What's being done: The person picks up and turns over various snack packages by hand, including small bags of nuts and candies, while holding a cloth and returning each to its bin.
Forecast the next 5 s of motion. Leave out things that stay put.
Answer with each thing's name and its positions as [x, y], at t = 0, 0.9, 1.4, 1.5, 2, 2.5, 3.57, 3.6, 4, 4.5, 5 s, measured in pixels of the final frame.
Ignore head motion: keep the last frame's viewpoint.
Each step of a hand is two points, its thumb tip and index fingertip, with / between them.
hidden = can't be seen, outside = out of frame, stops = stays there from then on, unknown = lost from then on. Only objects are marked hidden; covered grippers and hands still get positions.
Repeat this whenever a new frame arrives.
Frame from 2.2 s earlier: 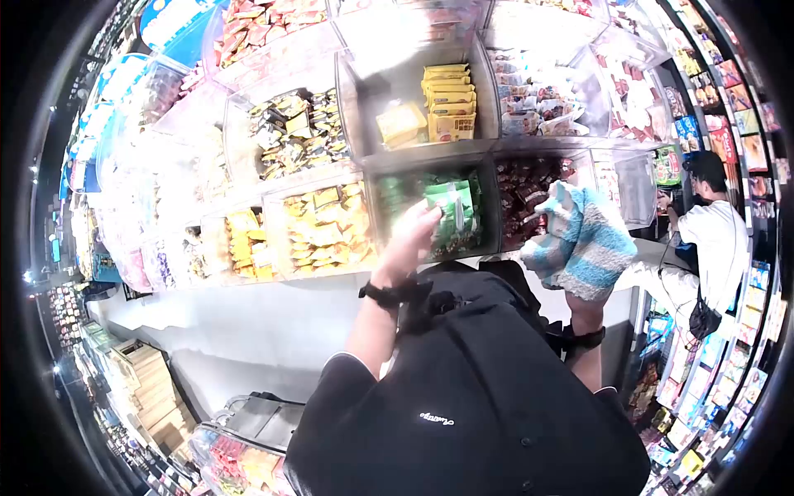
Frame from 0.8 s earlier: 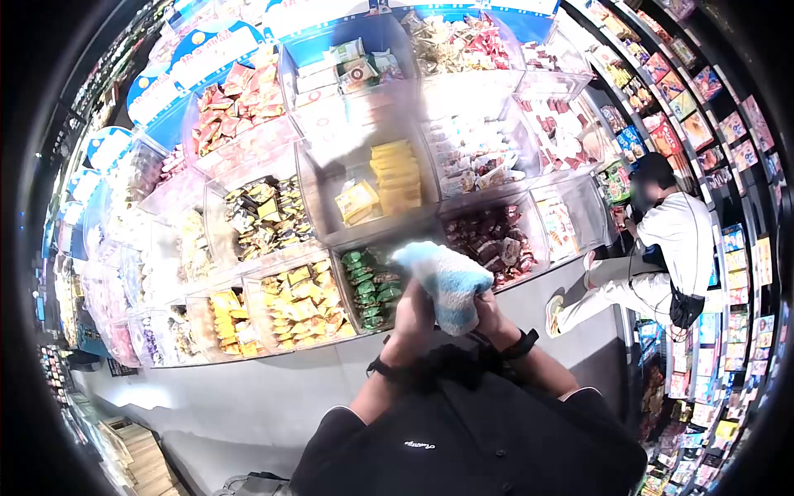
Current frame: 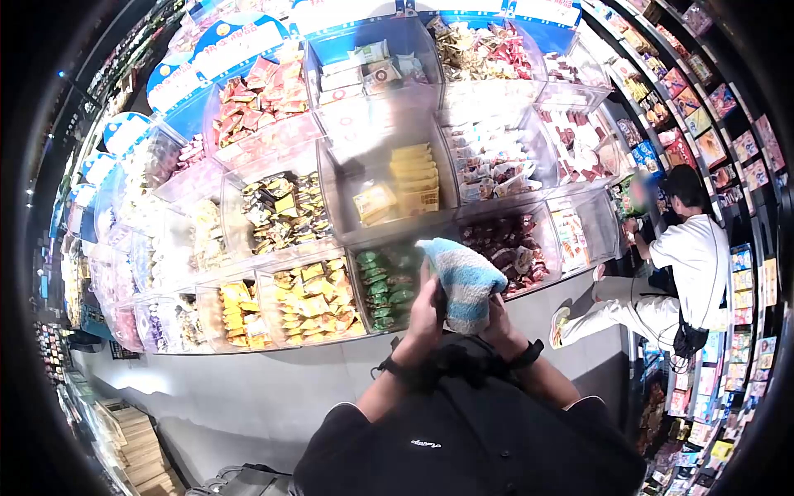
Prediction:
blue and white striped cloth: [464, 283] [495, 290] [568, 311] [566, 313] [555, 312] [540, 307] [433, 331] [434, 332] [433, 336] [394, 315] [376, 318]
green snack packet: hidden [452, 280] [432, 287] [436, 286] [433, 285] [426, 288] hidden hidden hidden hidden hidden
small golden snack packet: hidden hidden hidden hidden hidden hidden [311, 288] [311, 288] [301, 291] [293, 297] [327, 296]
left hand: [435, 277]/[441, 255] [452, 279]/[439, 251] [446, 279]/[416, 270] [440, 276]/[421, 274] [446, 295]/[427, 290] [434, 295]/[423, 289] [318, 294]/[304, 278] [319, 292]/[306, 277] [311, 290]/[300, 287] [286, 298]/[300, 290] [328, 307]/[332, 278]
right hand: [472, 309]/[466, 277] [505, 313]/[503, 283] [576, 327]/[572, 307] [573, 330]/[570, 310] [562, 337]/[562, 315] [537, 333]/[548, 310] [439, 349]/[442, 326] [438, 349]/[442, 327] [433, 353]/[434, 329] [410, 335]/[410, 308] [378, 335]/[374, 301]

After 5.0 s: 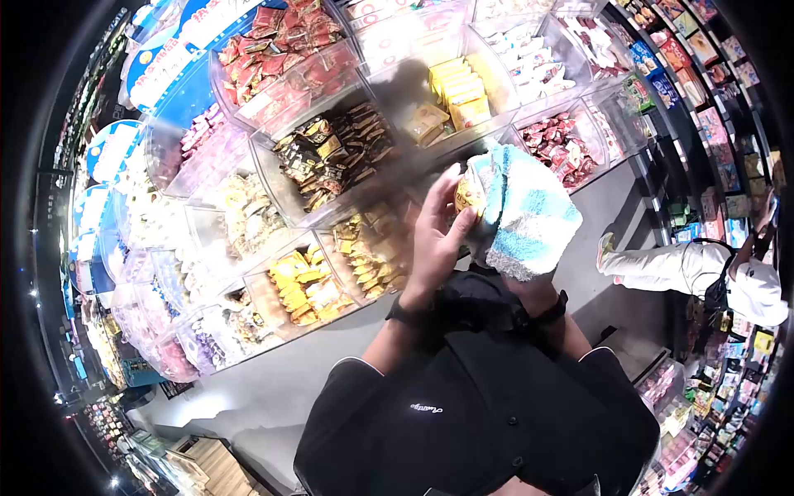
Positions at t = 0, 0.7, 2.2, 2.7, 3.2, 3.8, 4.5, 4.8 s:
blue and white striped cloth: [524, 208] [529, 194] [500, 208] [544, 215] [550, 218] [558, 220] hidden hidden
small golden snack packet: [469, 198] [473, 209] [440, 211] [388, 226] hidden hidden hidden hidden
black and yellow snack packet: hidden hidden hidden hidden hidden [326, 149] [430, 211] [468, 209]
left hand: [472, 210]/[463, 179] [479, 216]/[456, 173] [452, 217]/[442, 196] [399, 231]/[388, 218] [329, 167]/[325, 163] [336, 164]/[326, 155] [414, 209]/[429, 170] [467, 217]/[461, 169]
right hand: [535, 224]/[512, 194] [548, 217]/[533, 188] [511, 233]/[507, 210] [571, 234]/[556, 215] [574, 246]/[560, 225] [579, 250]/[567, 228] unknown

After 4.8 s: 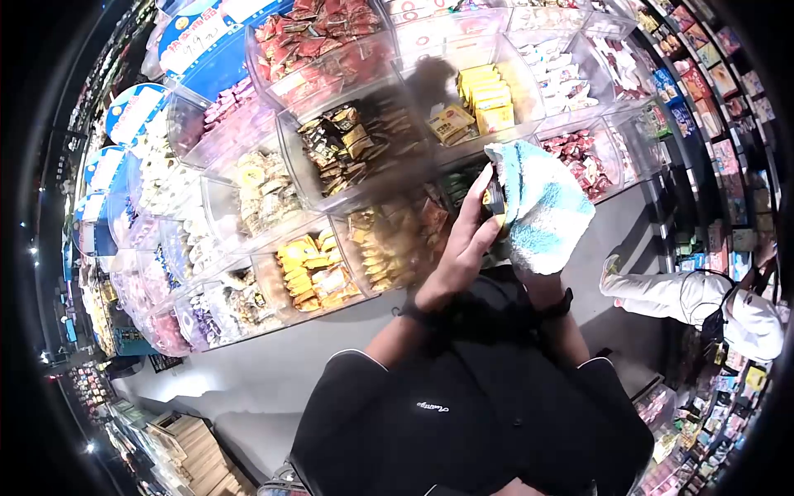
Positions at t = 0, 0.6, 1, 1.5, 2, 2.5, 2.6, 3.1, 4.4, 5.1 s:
blue and white striped cloth: hidden hidden [543, 210] [479, 213] [574, 188] [574, 189] [568, 187] [541, 185] [521, 211] [540, 204]
black and yellow snack packet: [495, 202] [492, 214] [473, 205] [462, 202] [452, 200] [545, 185] [546, 189] [534, 200] [506, 229] [483, 198]
left hand: [494, 209]/[491, 164] [498, 220]/[485, 185] [461, 200]/[463, 189] [448, 193]/[470, 184] [454, 192]/[448, 184] [538, 181]/[541, 172] [543, 180]/[545, 170] [531, 185]/[531, 175] [487, 194]/[503, 181] [485, 195]/[480, 185]

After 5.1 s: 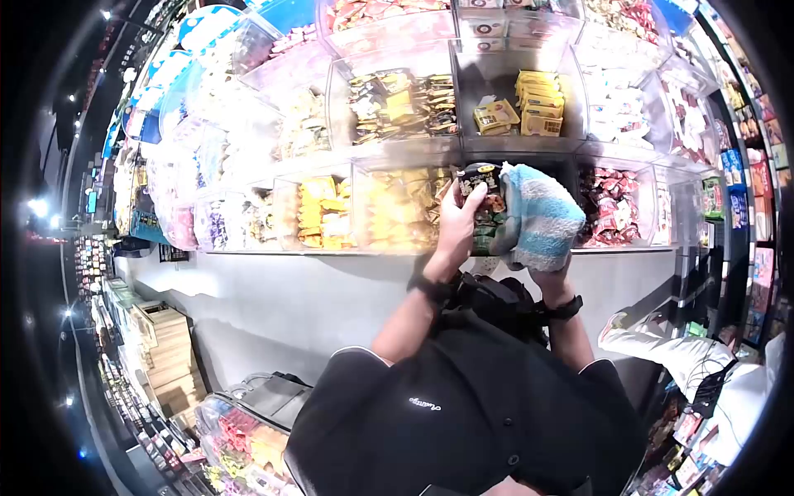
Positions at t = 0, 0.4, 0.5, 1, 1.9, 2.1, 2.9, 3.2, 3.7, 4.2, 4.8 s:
blue and white striped cloth: [540, 217] [554, 231] [550, 237] [498, 234] [408, 278] [383, 267] [327, 233] [343, 232] [340, 231] [327, 232] [420, 286]
black and yellow snack packet: [479, 188] [386, 126] [386, 120] hidden hidden hidden hidden hidden hidden hidden hidden
clear snack packet with green label: hidden hidden hidden hidden [281, 128] [250, 163] [294, 210] [298, 216] [299, 218] [291, 205] [274, 132]
left hand: [480, 185]/[481, 176] [397, 127]/[384, 123] [392, 119]/[379, 117] [320, 149]/[314, 139] [290, 137]/[281, 124] [243, 165]/[259, 149] [300, 237]/[297, 190] [291, 233]/[309, 192] [289, 223]/[313, 196] [284, 213]/[296, 184] [271, 131]/[274, 126]
right hand: [525, 251]/[537, 224] [552, 249]/[551, 232] [548, 252]/[546, 237] [501, 247]/[501, 229] [398, 308]/[407, 290] [373, 290]/[381, 271] [314, 253]/[327, 228] [334, 255]/[344, 226] [334, 253]/[340, 225] [326, 254]/[327, 236] [396, 314]/[410, 302]

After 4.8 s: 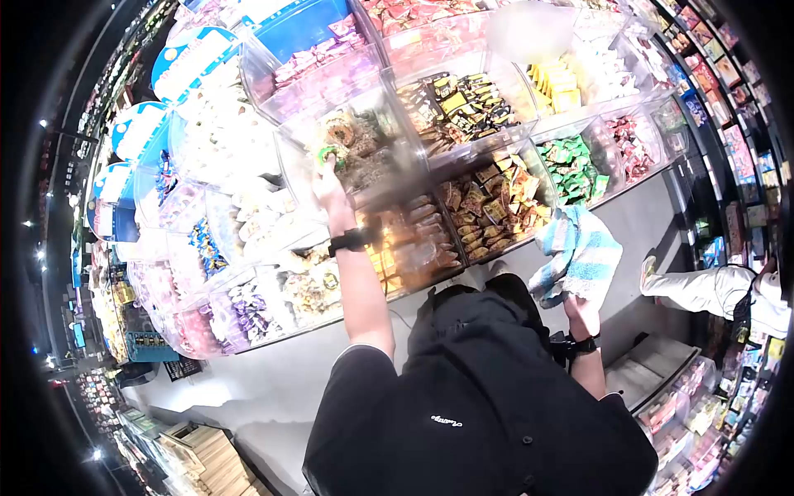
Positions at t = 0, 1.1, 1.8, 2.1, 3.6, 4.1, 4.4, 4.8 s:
blue and white striped cloth: [577, 255] [600, 301] [591, 299] [588, 308] [607, 300] [551, 293] [556, 287] [529, 289]
orange snack packet: hidden [406, 235] [477, 284] [555, 311] [565, 309] [525, 310] [417, 254] [383, 233]
left hand: [332, 158]/[325, 154] [432, 261]/[419, 242] [484, 302]/[480, 273] [559, 329]/[546, 278] [566, 328]/[559, 295] [533, 327]/[521, 290] [434, 266]/[418, 251] [390, 254]/[385, 245]
right hand: [566, 292]/[571, 275] [605, 316]/[597, 306] [594, 320]/[582, 305] [578, 333]/[578, 307] [584, 324]/[590, 300] [539, 326]/[557, 298] [560, 307]/[559, 287] [537, 302]/[539, 280]

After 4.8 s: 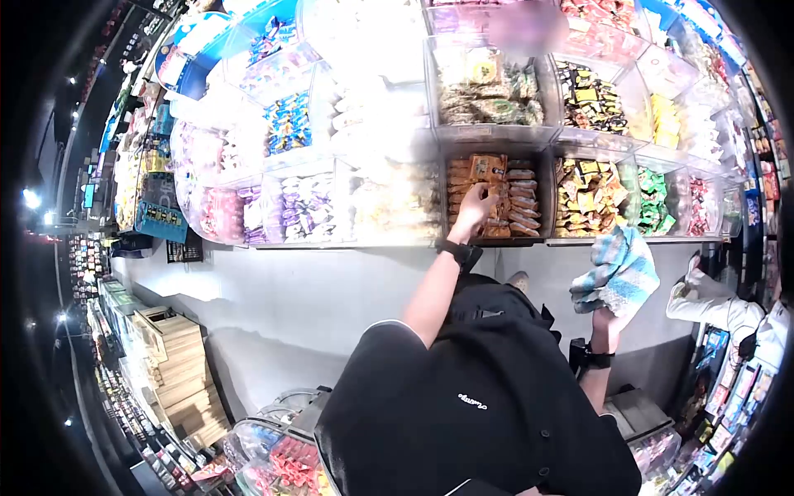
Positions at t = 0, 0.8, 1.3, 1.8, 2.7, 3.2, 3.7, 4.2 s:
blue and white striped cloth: [617, 272] [571, 246] [493, 208] [466, 177] [536, 230] [553, 254] [567, 270] [574, 286]
clear nut bag with black label: hidden [411, 197] [418, 183] [437, 184] [387, 183] [392, 193] [398, 204] [398, 204]
left hand: [495, 196]/[488, 187] [413, 197]/[408, 188] [399, 168]/[414, 156] [439, 179]/[446, 156] [391, 190]/[389, 186] [384, 127]/[383, 122] [415, 122]/[417, 111] [396, 106]/[392, 105]
right hand: [622, 285]/[625, 269] [586, 269]/[578, 249] [504, 231]/[496, 204] [480, 191]/[466, 169] [543, 247]/[544, 232] [565, 272]/[561, 260] [551, 288]/[565, 282] [575, 309]/[578, 295]

